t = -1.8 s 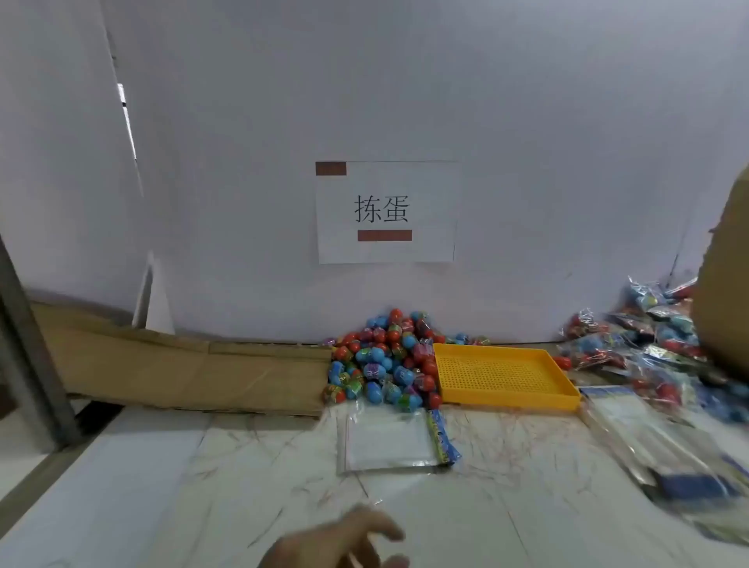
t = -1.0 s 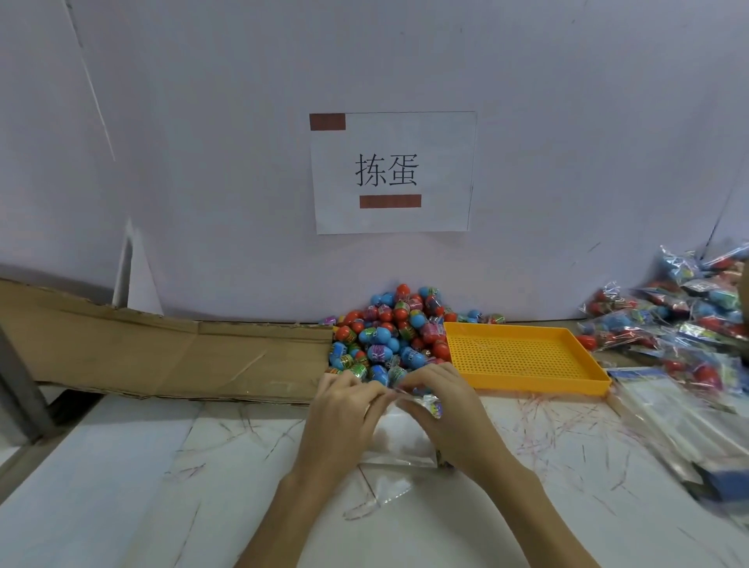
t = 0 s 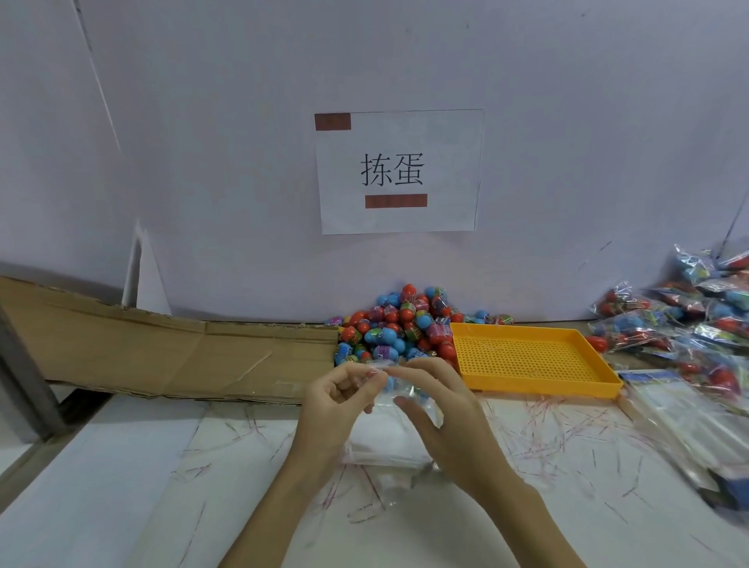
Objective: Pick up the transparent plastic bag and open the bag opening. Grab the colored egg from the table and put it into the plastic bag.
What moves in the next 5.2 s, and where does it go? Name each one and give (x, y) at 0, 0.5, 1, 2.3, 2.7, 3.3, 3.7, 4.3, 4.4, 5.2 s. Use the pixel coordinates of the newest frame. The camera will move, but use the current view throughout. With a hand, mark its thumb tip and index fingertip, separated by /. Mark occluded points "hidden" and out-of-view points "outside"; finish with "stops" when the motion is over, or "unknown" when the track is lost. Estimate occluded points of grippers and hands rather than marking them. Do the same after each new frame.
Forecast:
clear plastic bag with colorful header: (396, 401) (395, 404) (393, 415) (392, 402) (386, 399) (383, 402) (381, 397) (385, 394) (393, 413) (351, 396)
left hand: (381, 372)/(382, 373) (401, 395)/(388, 367) (394, 396)/(390, 363) (395, 407)/(383, 371) (393, 399)/(384, 377) (384, 394)/(374, 390) (383, 393)/(369, 390) (401, 423)/(385, 340) (395, 423)/(398, 356) (367, 382)/(346, 355)
right hand: (396, 397)/(388, 366) (411, 382)/(429, 376) (414, 386)/(418, 383) (414, 384)/(409, 388) (415, 382)/(404, 383) (418, 385)/(408, 381) (416, 384)/(406, 377) (394, 410)/(392, 361) (385, 419)/(380, 373) (426, 399)/(409, 382)

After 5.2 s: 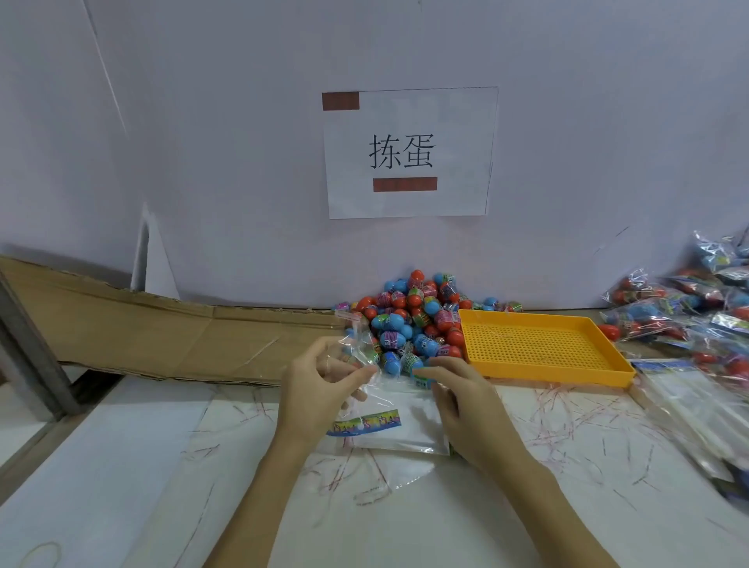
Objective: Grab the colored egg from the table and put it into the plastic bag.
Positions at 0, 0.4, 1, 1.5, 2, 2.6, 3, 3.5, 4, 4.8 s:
clear plastic bag with colorful header: (358, 381) (373, 400) (391, 413) (383, 416) (380, 409) (375, 408) (368, 394) (376, 398) (378, 401) (377, 416)
blue egg with green wrapper: (420, 372) (433, 358) (406, 361) (378, 391) (365, 398) (363, 400) hidden hidden hidden hidden
red egg with printed wrapper: (451, 353) (451, 353) (451, 353) (451, 353) (451, 353) (451, 353) (451, 353) (446, 355) (440, 353) (397, 374)
left hand: (374, 367)/(354, 340) (396, 390)/(377, 363) (416, 402)/(403, 353) (406, 393)/(405, 367) (413, 398)/(397, 354) (401, 402)/(390, 354) (375, 372)/(363, 346) (387, 377)/(373, 353) (393, 381)/(379, 352) (400, 384)/(394, 360)
right hand: (434, 385)/(416, 367) (427, 363)/(438, 341) (410, 372)/(413, 350) (400, 381)/(391, 375) (399, 388)/(390, 386) (416, 373)/(406, 362) (439, 384)/(431, 356) (440, 363)/(441, 333) (429, 358)/(443, 338) (409, 384)/(396, 357)

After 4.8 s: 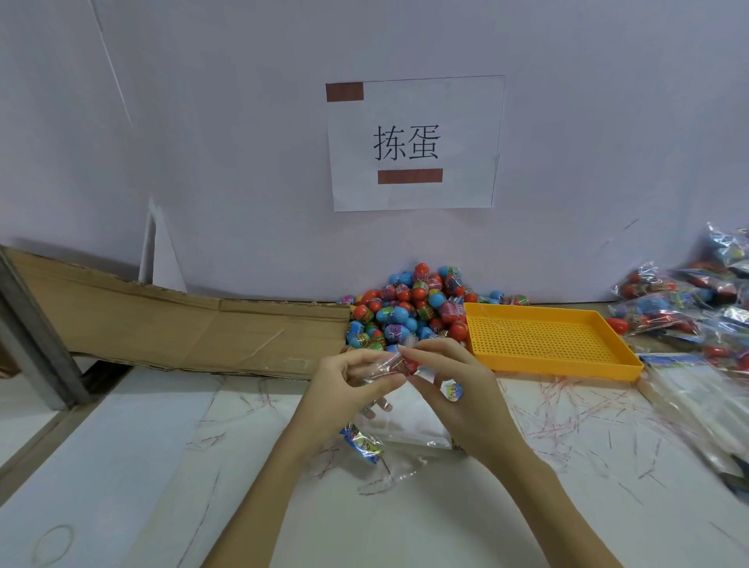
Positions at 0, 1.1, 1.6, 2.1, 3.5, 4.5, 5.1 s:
clear plastic bag with colorful header: (380, 408) (397, 376) (391, 363) (399, 367) (388, 376) (387, 410) (396, 429)
blue egg with green wrapper: hidden (381, 366) (385, 348) (390, 353) (381, 357) (372, 416) (388, 432)
red egg with printed wrapper: (400, 365) (410, 369) (396, 367) (391, 376) (385, 391) (396, 428) (406, 450)
left hand: (403, 376)/(398, 352) (408, 389)/(393, 342) (385, 355)/(387, 346) (383, 346)/(389, 342) (393, 356)/(386, 352) (384, 349)/(394, 352) (406, 369)/(413, 364)
right hand: (413, 376)/(400, 349) (409, 373)/(408, 354) (412, 373)/(407, 359) (402, 385)/(402, 362) (431, 355)/(421, 344) (422, 364)/(416, 347) (414, 371)/(411, 352)

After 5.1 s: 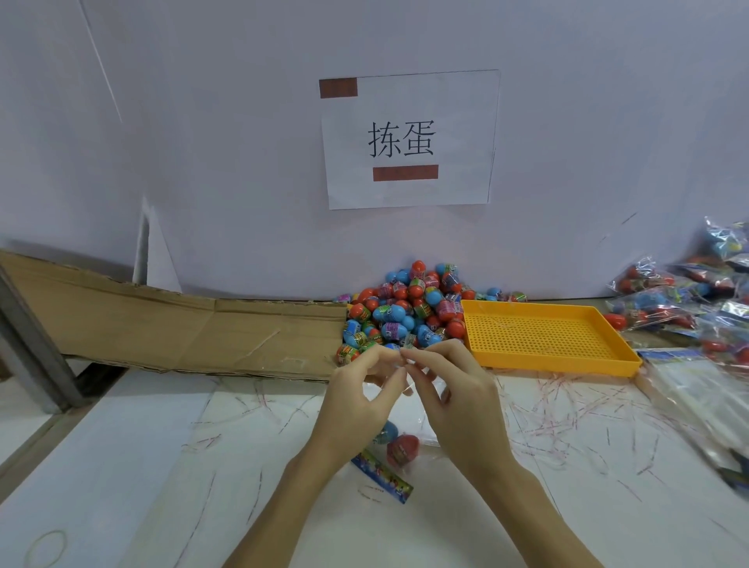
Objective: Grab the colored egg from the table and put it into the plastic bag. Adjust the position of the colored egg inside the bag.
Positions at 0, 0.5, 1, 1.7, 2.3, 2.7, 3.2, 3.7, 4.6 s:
clear plastic bag with colorful header: (393, 429) (388, 450) (384, 452) (335, 377) (364, 383) (369, 387) (367, 390) (365, 393) (392, 388)
blue egg with green wrapper: (385, 432) (381, 446) (377, 449) (322, 391) (347, 397) (354, 401) (351, 401) (347, 402) (381, 405)
red egg with printed wrapper: (403, 450) (397, 464) (393, 467) (343, 389) (373, 398) (380, 402) (377, 404) (374, 406) (407, 407)
left hand: (402, 368)/(409, 362) (405, 375)/(412, 369) (400, 375)/(412, 379) (305, 331)/(322, 330) (336, 332)/(352, 331) (342, 335)/(357, 333) (342, 335)/(357, 334) (341, 335)/(355, 334) (351, 325)/(375, 332)
right hand: (411, 370)/(407, 351) (415, 376)/(414, 369) (408, 378)/(405, 372) (472, 353)/(471, 352) (455, 362)/(440, 346) (428, 356)/(414, 363) (417, 370)/(407, 363) (431, 372)/(408, 372) (426, 357)/(425, 358)

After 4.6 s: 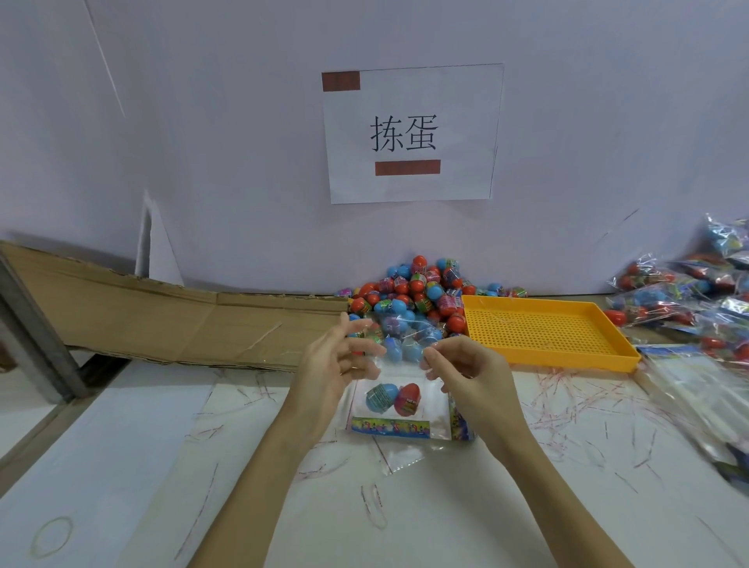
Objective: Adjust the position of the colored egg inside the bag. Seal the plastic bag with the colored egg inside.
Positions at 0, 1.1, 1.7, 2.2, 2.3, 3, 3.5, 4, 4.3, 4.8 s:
clear plastic bag with colorful header: (393, 381) (398, 395) (398, 398) (395, 397) (396, 397) (397, 418) (392, 397) (384, 373) (392, 394) (406, 411)
blue egg with green wrapper: (382, 397) (384, 405) (386, 406) (382, 406) (383, 404) (382, 434) (383, 407) (378, 386) (384, 405) (398, 422)
red egg with printed wrapper: (407, 399) (410, 409) (411, 410) (409, 409) (409, 408) (408, 428) (400, 387) (387, 362) (399, 384) (419, 407)
left hand: (353, 318)/(376, 325) (363, 349)/(368, 336) (356, 351)/(368, 340) (358, 345)/(364, 339) (366, 350)/(365, 339) (395, 356)/(398, 354) (369, 346)/(370, 346) (353, 337)/(354, 330) (378, 347)/(374, 340) (401, 366)/(394, 348)
right hand: (427, 351)/(426, 352) (435, 354)/(431, 342) (440, 355)/(431, 344) (449, 356)/(428, 349) (441, 353)/(427, 347) (410, 372)/(417, 346) (416, 361)/(413, 363) (416, 360)/(419, 346) (401, 368)/(399, 341) (403, 371)/(408, 359)

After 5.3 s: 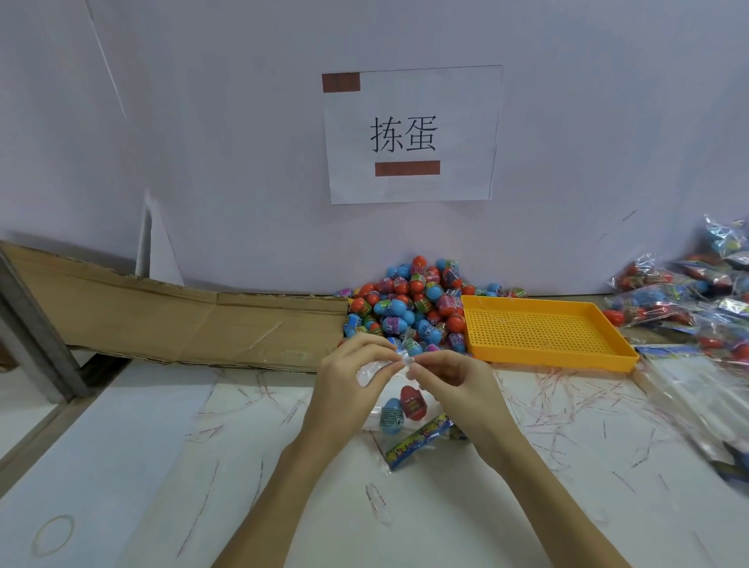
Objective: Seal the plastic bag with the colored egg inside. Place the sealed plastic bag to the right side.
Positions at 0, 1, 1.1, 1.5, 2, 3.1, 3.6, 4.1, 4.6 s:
clear plastic bag with colorful header: (403, 408) (403, 423) (410, 424) (424, 412) (427, 428) (371, 371) (382, 367) (387, 368) (392, 375)
blue egg with green wrapper: (392, 417) (392, 431) (400, 430) (417, 419) (410, 431) (357, 370) (366, 378) (375, 379) (371, 386)
red egg with printed wrapper: (413, 403) (413, 419) (420, 416) (435, 404) (433, 430) (377, 384) (386, 383) (395, 382) hidden
blue egg with purple wrapper: (432, 349) (432, 349) (432, 349) (432, 349) (432, 349) (434, 352) (442, 327) (420, 337) (392, 372)
left hand: (399, 366)/(397, 354) (371, 348)/(371, 350) (377, 348)/(377, 351) (394, 375)/(391, 368) (385, 364)/(389, 365) (388, 373)/(372, 339) (399, 385)/(389, 360) (410, 390)/(403, 354) (414, 385)/(405, 360)
right hand: (409, 363)/(408, 357) (409, 377)/(406, 379) (414, 372)/(410, 375) (427, 360)/(423, 362) (396, 393)/(404, 372) (429, 368)/(421, 357) (442, 335)/(437, 313) (421, 351)/(430, 325) (408, 366)/(407, 357)

